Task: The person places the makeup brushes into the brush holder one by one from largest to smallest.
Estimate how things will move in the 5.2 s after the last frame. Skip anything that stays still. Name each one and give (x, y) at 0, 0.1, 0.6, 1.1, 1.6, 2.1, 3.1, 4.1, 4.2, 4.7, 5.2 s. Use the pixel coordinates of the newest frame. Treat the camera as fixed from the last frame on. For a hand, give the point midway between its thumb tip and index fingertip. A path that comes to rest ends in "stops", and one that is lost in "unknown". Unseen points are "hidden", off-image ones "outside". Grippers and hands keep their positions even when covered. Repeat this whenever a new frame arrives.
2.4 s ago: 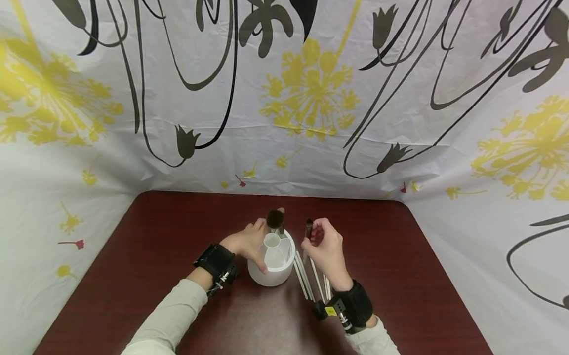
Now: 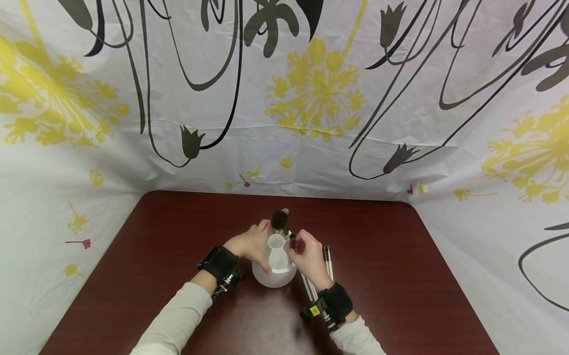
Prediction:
white makeup brush with short brown tip: hidden hidden hidden hidden hidden hidden (309, 272) (315, 271) (315, 271) (316, 268) (320, 266)
right hand: (297, 250) (297, 250) (295, 247) (298, 247) (312, 253) (310, 266) (311, 269) (316, 262) (315, 262) (318, 260) (323, 259)

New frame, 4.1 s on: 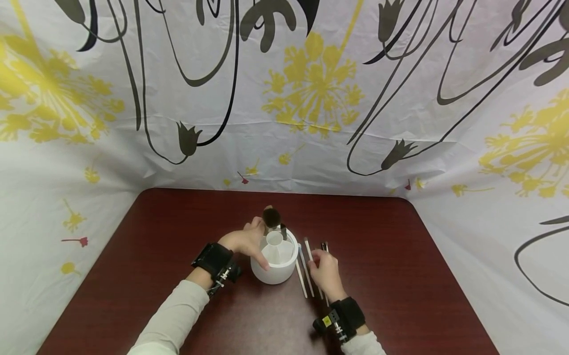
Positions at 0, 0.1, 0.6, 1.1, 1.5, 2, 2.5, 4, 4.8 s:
white makeup brush with short brown tip: (313, 267) (313, 267) (314, 265) (318, 262) (316, 256) (313, 246) (306, 242) (292, 249) (288, 248)
right hand: (314, 259) (314, 258) (316, 257) (321, 256) (320, 251) (319, 244) (311, 240) (295, 250) (293, 252)

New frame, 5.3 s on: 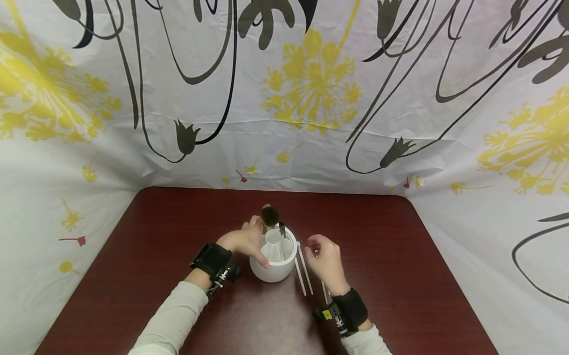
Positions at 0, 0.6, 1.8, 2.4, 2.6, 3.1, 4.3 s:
thin makeup brush with dark ferrule: (325, 265) (325, 265) (324, 265) (324, 265) (324, 265) (324, 262) (312, 242)
right hand: (310, 246) (331, 248) (326, 259) (325, 259) (325, 259) (326, 254) (316, 236)

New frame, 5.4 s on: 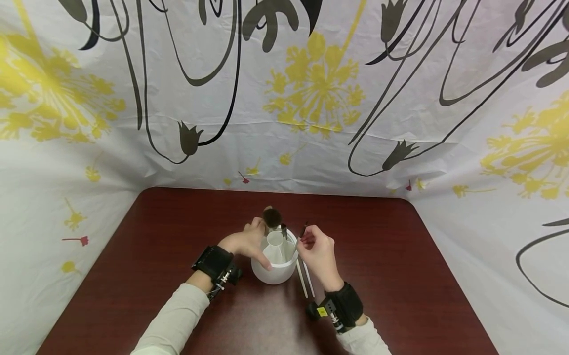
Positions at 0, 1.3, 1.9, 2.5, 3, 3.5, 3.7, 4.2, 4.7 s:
thin makeup brush with dark ferrule: (297, 244) (287, 250) (281, 249) stops
slim white makeup brush with small tip: (301, 277) (301, 277) (301, 277) (301, 277) (301, 274) (301, 273) (302, 272) (305, 257) (307, 247)
right hand: (304, 239) (291, 252) (307, 244) (308, 260) (303, 273) (303, 274) (304, 272) (310, 261) (311, 250)

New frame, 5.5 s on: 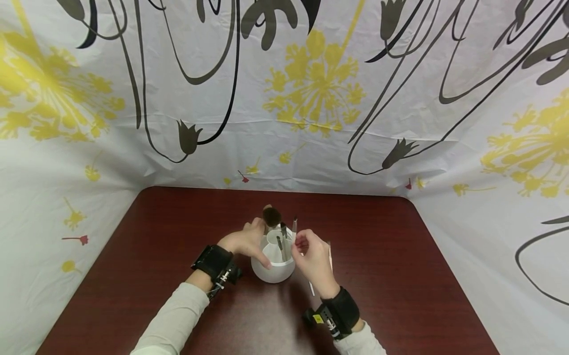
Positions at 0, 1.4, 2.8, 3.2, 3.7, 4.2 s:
slim white makeup brush with small tip: (293, 240) (286, 250) hidden hidden hidden hidden
pale blue white-tipped makeup brush: (310, 283) hidden (306, 269) (306, 267) (311, 250) (308, 238)
right hand: (298, 244) (294, 250) (309, 268) (310, 267) (315, 250) (312, 240)

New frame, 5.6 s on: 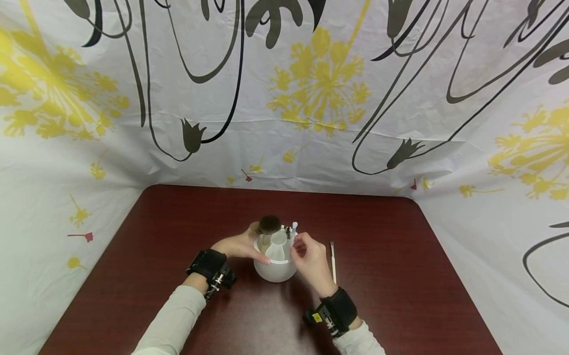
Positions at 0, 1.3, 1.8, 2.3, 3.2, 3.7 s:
right hand: (295, 247) (326, 242) (328, 254) (326, 268) (327, 258) (326, 236)

